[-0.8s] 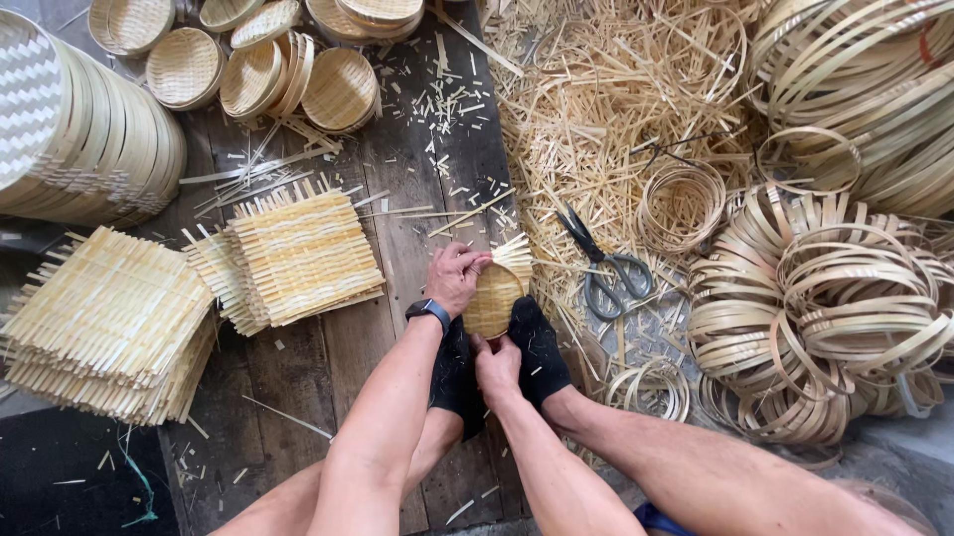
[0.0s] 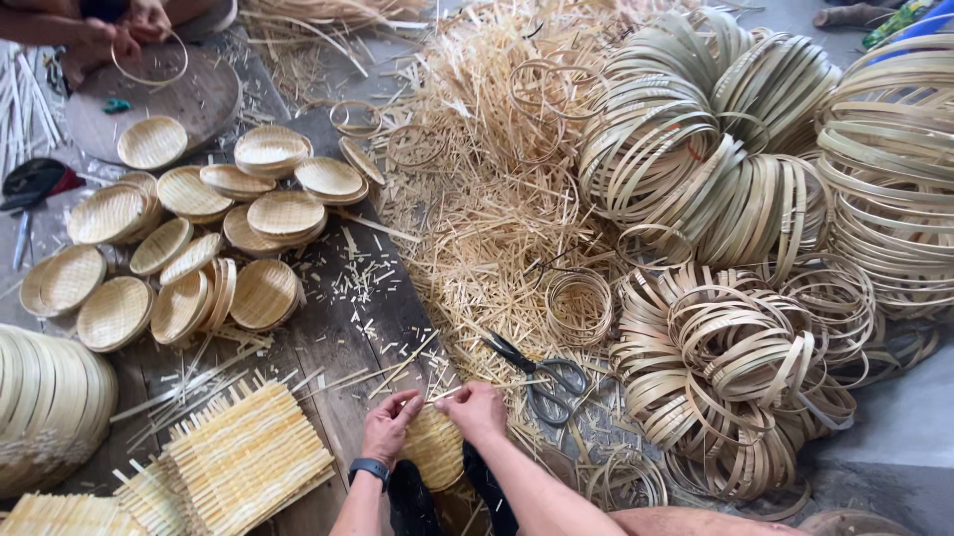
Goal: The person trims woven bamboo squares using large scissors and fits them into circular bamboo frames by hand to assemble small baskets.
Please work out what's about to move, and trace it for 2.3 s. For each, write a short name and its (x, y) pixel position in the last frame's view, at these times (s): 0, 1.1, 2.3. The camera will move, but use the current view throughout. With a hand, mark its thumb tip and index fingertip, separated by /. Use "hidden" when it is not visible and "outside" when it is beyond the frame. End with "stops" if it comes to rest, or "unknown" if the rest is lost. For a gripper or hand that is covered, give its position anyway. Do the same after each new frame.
small round woven bamboo basket: (432, 447) (432, 447) (435, 410)
left hand: (417, 400)/(414, 395) (423, 396)/(417, 394) (455, 415)/(439, 381)
right hand: (435, 403)/(457, 405) (586, 340)/(591, 341) (552, 407)/(563, 393)

